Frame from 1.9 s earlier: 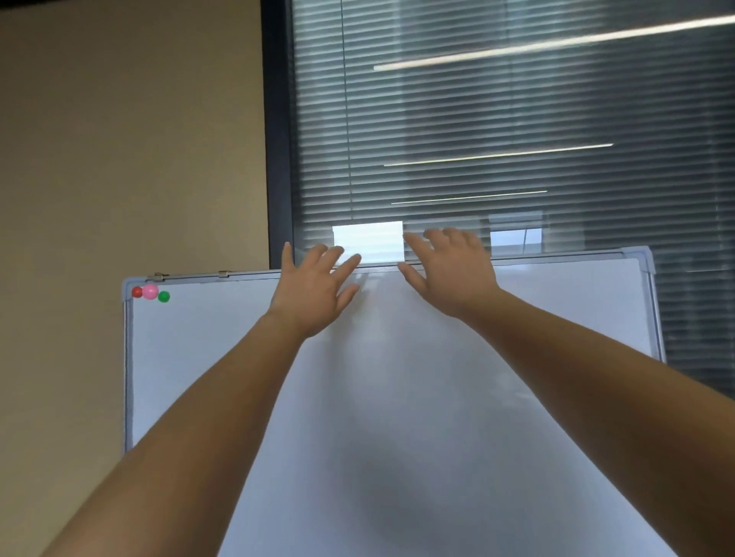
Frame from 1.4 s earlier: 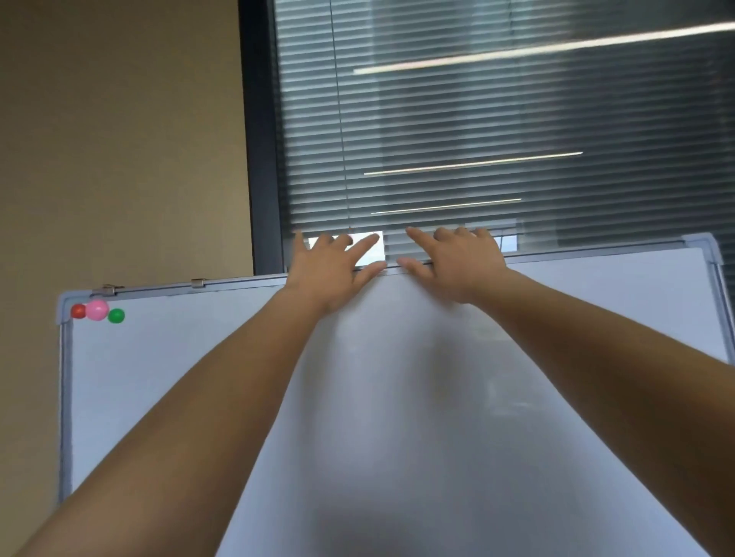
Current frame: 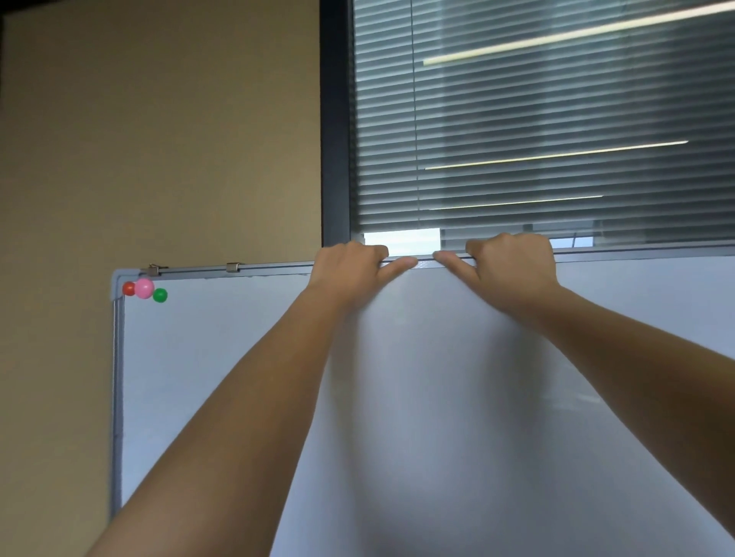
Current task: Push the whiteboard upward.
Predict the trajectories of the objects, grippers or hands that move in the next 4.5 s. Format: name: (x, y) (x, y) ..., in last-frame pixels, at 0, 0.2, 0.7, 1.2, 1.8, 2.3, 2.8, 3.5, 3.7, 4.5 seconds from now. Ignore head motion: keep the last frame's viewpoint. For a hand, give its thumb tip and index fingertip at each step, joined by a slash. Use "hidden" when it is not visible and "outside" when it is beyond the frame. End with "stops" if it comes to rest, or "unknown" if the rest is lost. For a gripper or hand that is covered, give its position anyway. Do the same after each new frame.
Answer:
whiteboard with gray frame: (434, 420) (393, 425) (319, 433) (249, 442) (131, 451) (47, 466) outside outside outside outside
left hand: (412, 257)/(373, 269) (359, 257)/(326, 273) (265, 258)/(227, 277) (187, 257)/(137, 278) (41, 256)/outside outside outside outside outside unknown
right hand: (437, 255)/(478, 260) (385, 255)/(426, 259) (289, 257)/(342, 263) (209, 256)/(267, 264) (80, 258)/(125, 281) outside/(59, 264) outside outside outside outside

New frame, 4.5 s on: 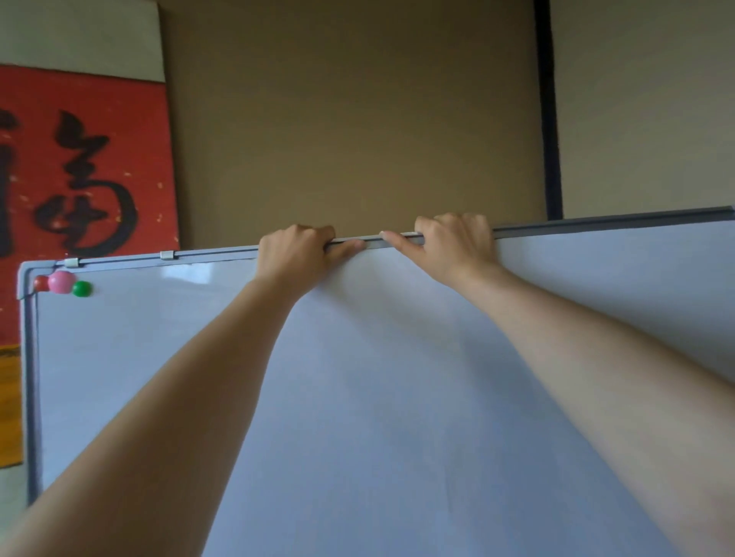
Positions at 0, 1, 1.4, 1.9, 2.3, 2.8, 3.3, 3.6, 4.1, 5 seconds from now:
whiteboard with gray frame: (384, 407) (191, 406) (90, 423) outside outside outside outside outside outside outside
left hand: (361, 237)/(318, 257) (186, 256)/(143, 268) (70, 265)/(41, 271) outside outside outside outside outside outside outside
right hand: (385, 231)/(428, 243) (200, 252)/(253, 267) (107, 257)/(164, 268) (5, 257)/(78, 269) outside/(46, 268) outside outside outside outside outside

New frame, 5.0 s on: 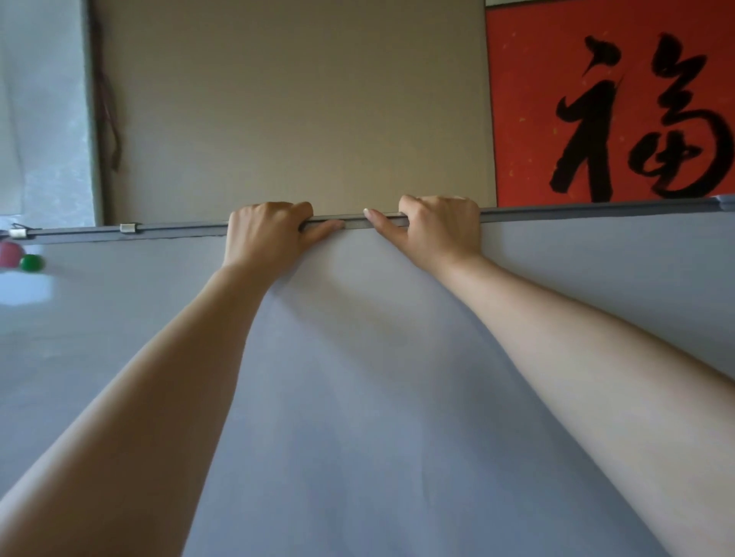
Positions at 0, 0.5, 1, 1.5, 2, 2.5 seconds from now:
whiteboard with gray frame: (363, 393) (356, 398) (376, 367) (372, 371) (374, 392) (384, 421)
left hand: (341, 218)/(297, 231) (339, 225)/(292, 233) (358, 223)/(322, 234) (346, 220)/(310, 235) (333, 224)/(319, 219) (352, 253)/(325, 209)
right hand: (372, 207)/(417, 225) (364, 210)/(410, 228) (387, 210)/(424, 223) (385, 213)/(412, 227) (394, 205)/(405, 215) (399, 237)/(422, 198)

